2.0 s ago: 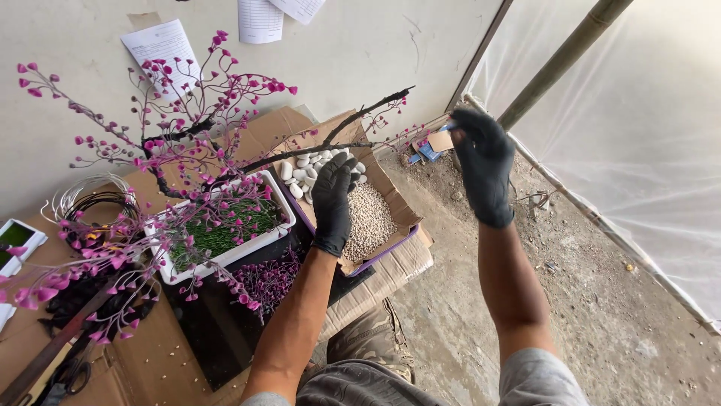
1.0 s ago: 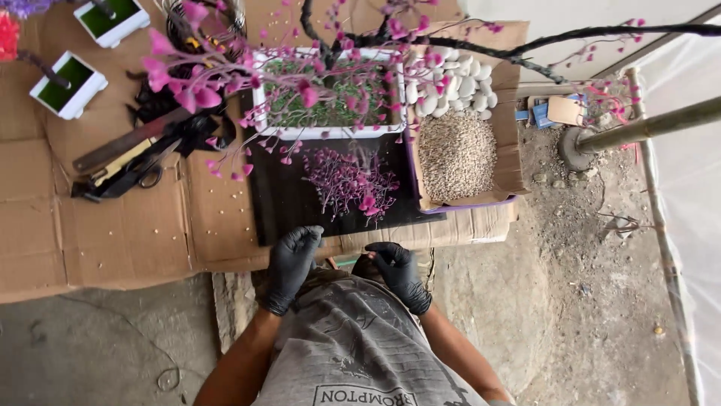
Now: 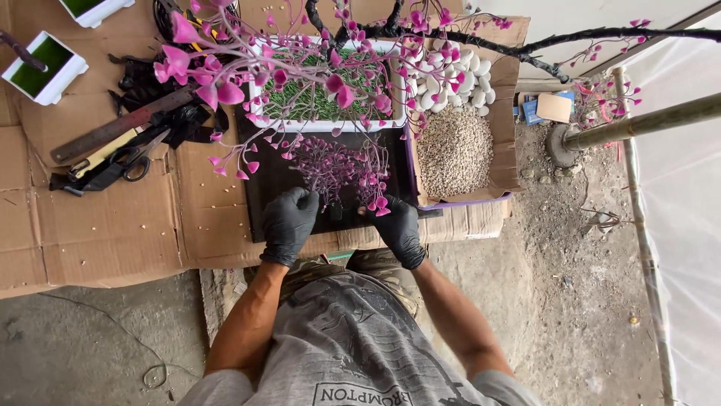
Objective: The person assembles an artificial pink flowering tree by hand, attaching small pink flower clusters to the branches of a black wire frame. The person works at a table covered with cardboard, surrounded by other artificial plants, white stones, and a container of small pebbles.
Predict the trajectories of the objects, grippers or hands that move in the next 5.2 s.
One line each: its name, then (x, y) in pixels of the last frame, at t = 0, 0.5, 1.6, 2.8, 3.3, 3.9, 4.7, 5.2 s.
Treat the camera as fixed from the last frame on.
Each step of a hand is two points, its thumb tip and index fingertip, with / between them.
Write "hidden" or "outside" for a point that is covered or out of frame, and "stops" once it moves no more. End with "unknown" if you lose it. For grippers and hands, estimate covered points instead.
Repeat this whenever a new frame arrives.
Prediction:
pile of pink flower sprigs: (338, 169) (338, 169) (338, 169) (316, 170) (327, 173) (328, 165) (328, 179) (328, 179)
pink flower sprig: hidden hidden hidden (372, 154) (366, 167) (372, 168) (376, 177) (397, 174)
left hand: (313, 196)/(310, 205) (311, 196)/(317, 206) (298, 175)/(295, 160) (324, 191)/(325, 183) (310, 185)/(304, 178) (326, 191)/(324, 188) (358, 207)/(354, 201) (364, 208)/(356, 200)
right hand: (363, 211)/(371, 204) (392, 200)/(390, 204) (378, 217)/(381, 216) (357, 169)/(362, 165) (358, 180)/(367, 157) (337, 192)/(340, 179) (357, 202)/(361, 202) (382, 195)/(383, 193)

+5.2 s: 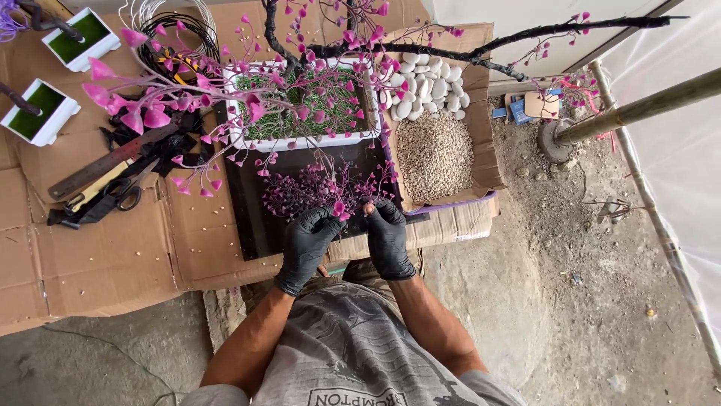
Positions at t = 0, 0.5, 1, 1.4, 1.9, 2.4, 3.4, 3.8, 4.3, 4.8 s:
pink flower sprig: (380, 183) (378, 184) (379, 184) (383, 185) (443, 193) (503, 166) (531, 123) hidden hidden hidden
left hand: (349, 218)/(341, 211) (347, 210)/(345, 208) (351, 210)/(348, 201) (362, 208)/(356, 200) (408, 200)/(406, 193) (459, 161)/(458, 157) (488, 108)/(488, 101) (494, 76)/(493, 66) (499, 74)/(494, 66) (503, 73)/(501, 63)
right hand: (367, 204)/(368, 202) (362, 213)/(362, 204) (356, 213)/(359, 205) (360, 211)/(362, 206) (401, 194)/(401, 198) (466, 175)/(472, 170) (510, 114)/(511, 118) (519, 87)/(515, 85) (523, 82)/(517, 76) (514, 81)/(511, 83)

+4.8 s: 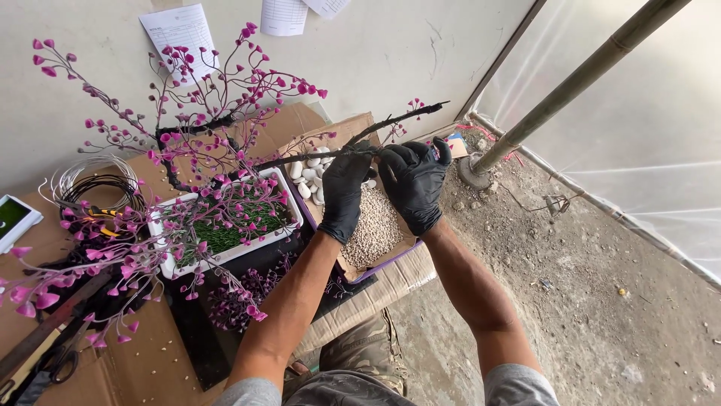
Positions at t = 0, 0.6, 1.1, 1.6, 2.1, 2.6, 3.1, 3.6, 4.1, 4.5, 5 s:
pile of pink flower sprigs: (250, 295) (250, 295) (250, 295) (250, 295) (250, 295) (250, 295) (250, 295) (250, 295) (247, 297) (228, 297) (230, 301)
pink flower sprig: hidden hidden hidden hidden hidden hidden hidden hidden (317, 281) (314, 275) (298, 292)
left hand: (374, 154)/(371, 146) (373, 157)/(371, 147) (373, 156)/(369, 148) (388, 162)/(377, 150) (387, 169)/(378, 156) (382, 185)/(368, 167) (289, 324)/(292, 304) (258, 349)/(246, 326) (307, 325)/(299, 300) (289, 322)/(281, 308) (313, 313)/(312, 304)
right hand: (383, 157)/(382, 159) (378, 157)/(379, 158) (400, 179)/(418, 165) (406, 220)/(406, 216) (393, 261)/(394, 256) (386, 269)/(387, 261) (340, 317)/(338, 302) (292, 330)/(300, 312) (341, 298)/(342, 290) (330, 300)/(331, 301) (317, 311)/(316, 314)

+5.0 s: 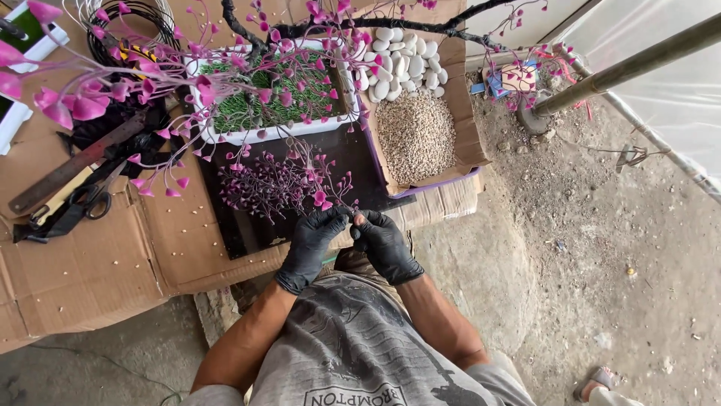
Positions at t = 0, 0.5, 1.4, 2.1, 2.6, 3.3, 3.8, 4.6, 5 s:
pink flower sprig: (341, 192) (334, 189) (348, 168) (378, 186) (417, 181) (446, 143) (479, 140) (512, 98) hidden
left hand: (355, 217)/(353, 207) (340, 211)/(341, 210) (351, 196)/(353, 194) (375, 213)/(374, 212) (370, 209)/(371, 208) (408, 170)/(405, 171) (452, 156)/(451, 154) (478, 116)/(478, 112) (481, 95)/(479, 90)
right hand: (356, 215)/(353, 219) (362, 216)/(356, 223) (371, 194)/(369, 189) (374, 205)/(374, 203) (385, 195)/(387, 198) (408, 187)/(412, 177) (445, 153)/(456, 146) (490, 119)/(484, 108) (502, 92)/(495, 88)

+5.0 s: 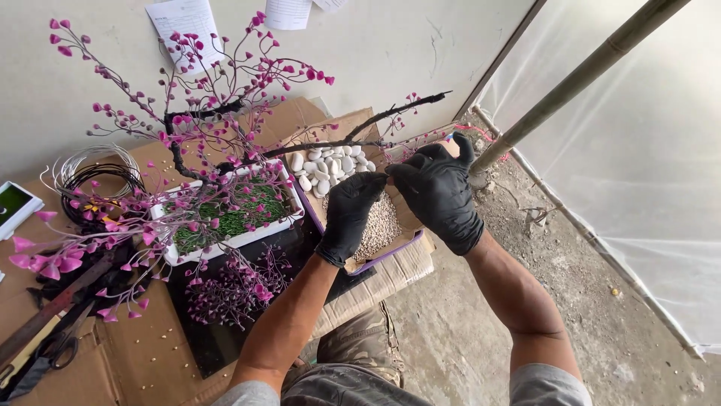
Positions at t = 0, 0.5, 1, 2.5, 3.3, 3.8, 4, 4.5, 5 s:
left hand: (387, 180)/(386, 176) (361, 148)/(358, 139) (361, 145)/(356, 141) (373, 153)/(368, 147) (363, 150)/(357, 138) (325, 290)/(330, 270) (242, 328)/(236, 311) (209, 324)/(185, 315) (214, 319)/(188, 310)
right hand: (391, 178)/(387, 176) (372, 137)/(366, 136) (368, 137)/(364, 135) (364, 142)/(360, 136) (447, 182)/(449, 169) (438, 273)/(432, 267) (431, 270)/(426, 266) (326, 293)/(323, 287) (300, 292)/(300, 281)

